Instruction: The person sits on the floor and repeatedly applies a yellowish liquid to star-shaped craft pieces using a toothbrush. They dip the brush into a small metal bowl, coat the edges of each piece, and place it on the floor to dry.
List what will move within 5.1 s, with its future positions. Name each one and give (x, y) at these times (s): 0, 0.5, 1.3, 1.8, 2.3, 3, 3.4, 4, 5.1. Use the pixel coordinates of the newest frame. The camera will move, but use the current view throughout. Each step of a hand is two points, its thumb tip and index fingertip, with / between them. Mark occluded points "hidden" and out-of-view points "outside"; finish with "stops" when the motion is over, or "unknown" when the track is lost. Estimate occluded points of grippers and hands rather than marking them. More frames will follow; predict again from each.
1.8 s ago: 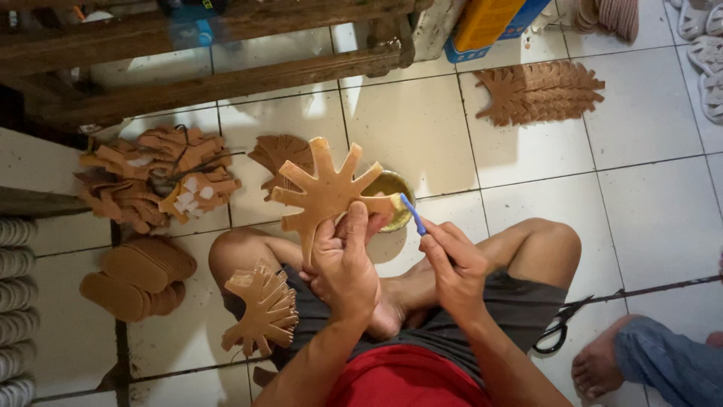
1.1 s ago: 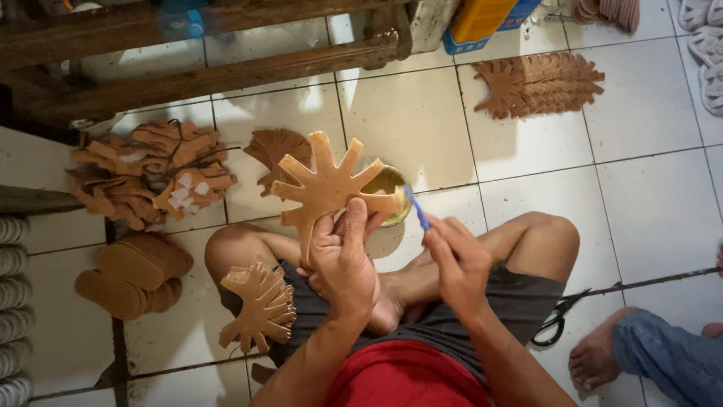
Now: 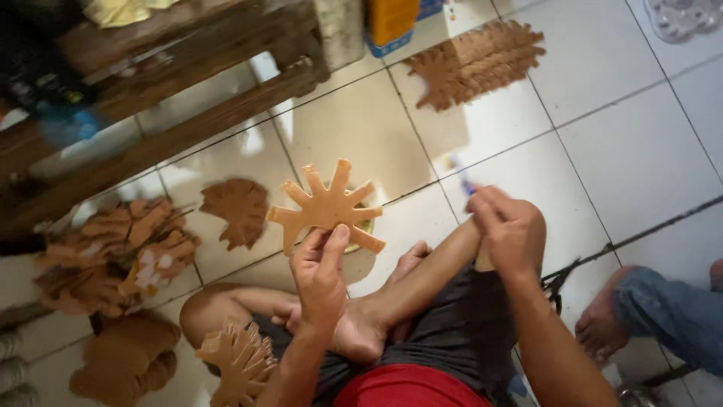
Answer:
blue toothbrush: (468, 187) (457, 190) (495, 165) (486, 166) (482, 166) (481, 164) (479, 160) (468, 161) (360, 222)
tan star-shaped cutout: (328, 209) (353, 201) (421, 80) stops
left hand: (338, 230)/(347, 226) (354, 223)/(365, 221) (412, 91)/(412, 95) (411, 98)/(412, 100) (412, 98)/(413, 103) (397, 118)/(397, 116) (277, 188)/(279, 187) (200, 360)/(187, 348) (238, 200)/(224, 195)
right hand: (476, 197)/(469, 192) (466, 201)/(465, 187) (497, 178)/(497, 169) (489, 178)/(490, 166) (485, 179)/(486, 167) (486, 177)/(485, 166) (484, 172)/(483, 162) (481, 180)/(475, 169) (366, 228)/(364, 218)

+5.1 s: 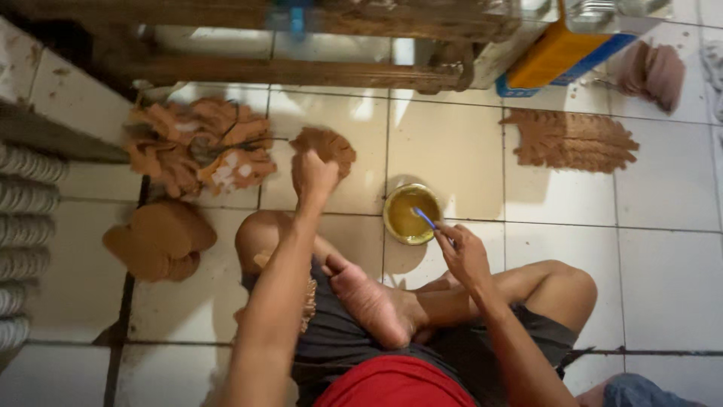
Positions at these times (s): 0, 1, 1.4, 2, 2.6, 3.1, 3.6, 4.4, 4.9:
blue toothbrush: (433, 225) (553, 237) (477, 254) (483, 258) (480, 239) (473, 254) (456, 259) (458, 262) (452, 222)
tan star-shaped cutout: hidden (368, 233) (421, 296) (420, 300) (416, 304) (393, 284) (403, 285) (401, 299) (382, 266)
left hand: (339, 153)/(327, 143) (365, 218)/(364, 212) (427, 268)/(439, 243) (428, 272)/(443, 246) (427, 280)/(443, 256) (393, 268)/(400, 251) (400, 263)/(410, 245) (410, 272)/(418, 254) (372, 263)/(381, 250)
right hand: (438, 232)/(437, 223) (562, 258)/(563, 240) (492, 272)/(490, 250) (500, 275)/(496, 254) (500, 262)/(497, 240) (487, 274)/(482, 252) (472, 277)/(466, 255) (475, 272)/(470, 250) (463, 236)/(460, 223)

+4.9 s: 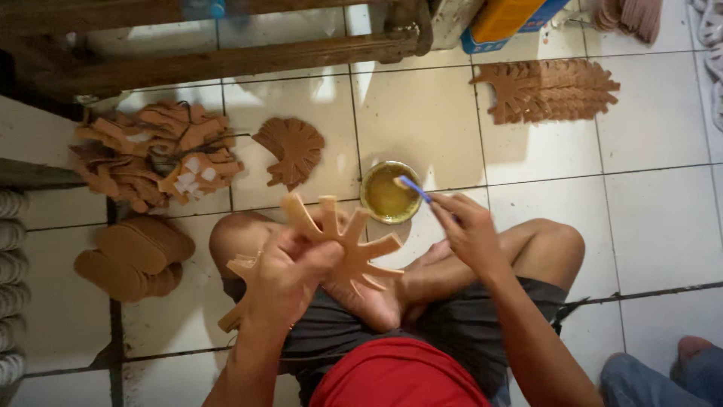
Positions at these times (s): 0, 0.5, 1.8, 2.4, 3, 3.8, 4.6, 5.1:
blue toothbrush: (424, 196) (463, 203) (506, 202) (443, 230) (449, 229) (479, 218) (445, 228) (470, 231)
tan star-shaped cutout: (348, 256) (333, 240) (361, 239) (369, 242) (369, 242) (344, 226) (361, 233) (360, 204)
left hand: (337, 254)/(346, 239) (326, 242)/(330, 232) (377, 247)/(386, 215) (378, 242)/(393, 214) (381, 240)/(393, 211) (367, 225)/(367, 191) (377, 230)/(376, 192) (388, 218)/(375, 177)
right hand: (436, 208)/(432, 195) (468, 209)/(462, 201) (515, 223)/(512, 207) (458, 246)/(452, 226) (462, 245)/(456, 223) (490, 237)/(490, 216) (462, 249)/(459, 228) (484, 251)/(480, 232)

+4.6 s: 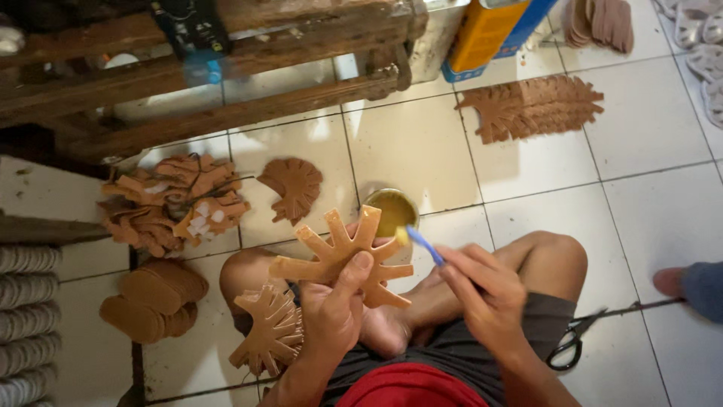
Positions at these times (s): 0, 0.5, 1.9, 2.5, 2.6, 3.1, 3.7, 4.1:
blue toothbrush: (432, 251) (456, 252) (431, 243) (445, 247) (440, 228) (570, 191) (536, 192) (535, 193)
tan star-shaped cutout: (347, 262) (346, 234) (330, 223) (344, 221) (354, 219) (437, 169) (480, 120) (480, 117)
left hand: (361, 258)/(359, 223) (370, 247)/(356, 209) (370, 231)/(367, 217) (383, 232)/(375, 210) (388, 233)/(385, 215) (417, 189)/(415, 185) (458, 126)/(459, 130) (461, 125)/(463, 129)
right hand: (450, 270)/(445, 250) (472, 270)/(466, 252) (444, 260)/(438, 238) (455, 263)/(450, 243) (456, 250)/(452, 234) (569, 205)/(558, 201) (536, 205)/(534, 200) (535, 204)/(533, 198)

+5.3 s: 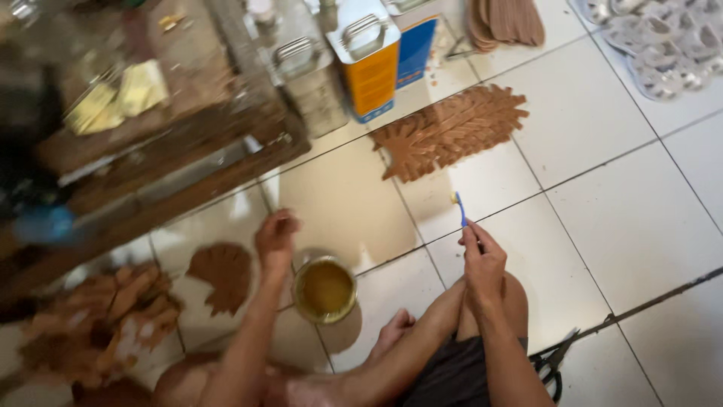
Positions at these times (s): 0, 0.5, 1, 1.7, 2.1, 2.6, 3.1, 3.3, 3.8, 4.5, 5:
blue toothbrush: (463, 217) (454, 213) (365, 278) (473, 243) (354, 359) (339, 359) (413, 284) (373, 354) (356, 357) (351, 359) (399, 290)
left hand: (292, 213)/(291, 206) (200, 269)/(203, 267) (213, 357)/(195, 335) outside outside/(291, 400) outside/(284, 376) outside/(276, 385) outside/(296, 376) outside/(298, 375) outside/(295, 379) outside/(265, 379)
right hand: (465, 232)/(465, 222) (460, 229)/(459, 217) (372, 284)/(369, 274) (487, 263)/(482, 249) (375, 375)/(359, 355) (361, 373)/(345, 354) (425, 307)/(418, 289) (390, 367)/(376, 346) (377, 370)/(360, 348) (373, 372)/(356, 354) (420, 312)/(414, 299)

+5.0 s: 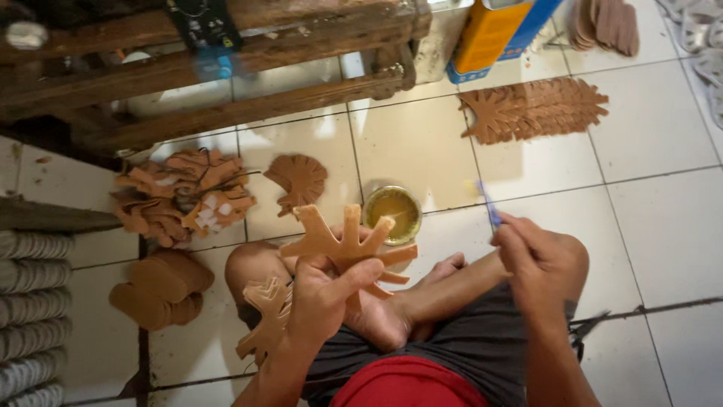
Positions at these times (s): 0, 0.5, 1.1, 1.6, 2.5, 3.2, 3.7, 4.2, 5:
blue toothbrush: (490, 209) (452, 242) (471, 221) (426, 236) (504, 211) (441, 227) (492, 214) (439, 234) (470, 229)
tan star-shaped cutout: (350, 253) (357, 247) (340, 243) (343, 234) (335, 229) (357, 227) (345, 220) (353, 219) (335, 206)
left hand: (374, 265)/(375, 238) (377, 249)/(367, 222) (363, 250)/(362, 226) (366, 229)/(366, 212) (347, 235)/(351, 226) (365, 231)/(376, 220) (366, 224)/(363, 208) (369, 223)/(366, 202) (364, 217)/(377, 213)
right hand: (506, 231)/(502, 219) (465, 257)/(457, 238) (480, 243)/(471, 226) (437, 250)/(437, 229) (515, 234)/(515, 229) (455, 245)/(448, 225) (500, 232)/(489, 219) (453, 254)/(445, 236) (471, 236)/(467, 245)

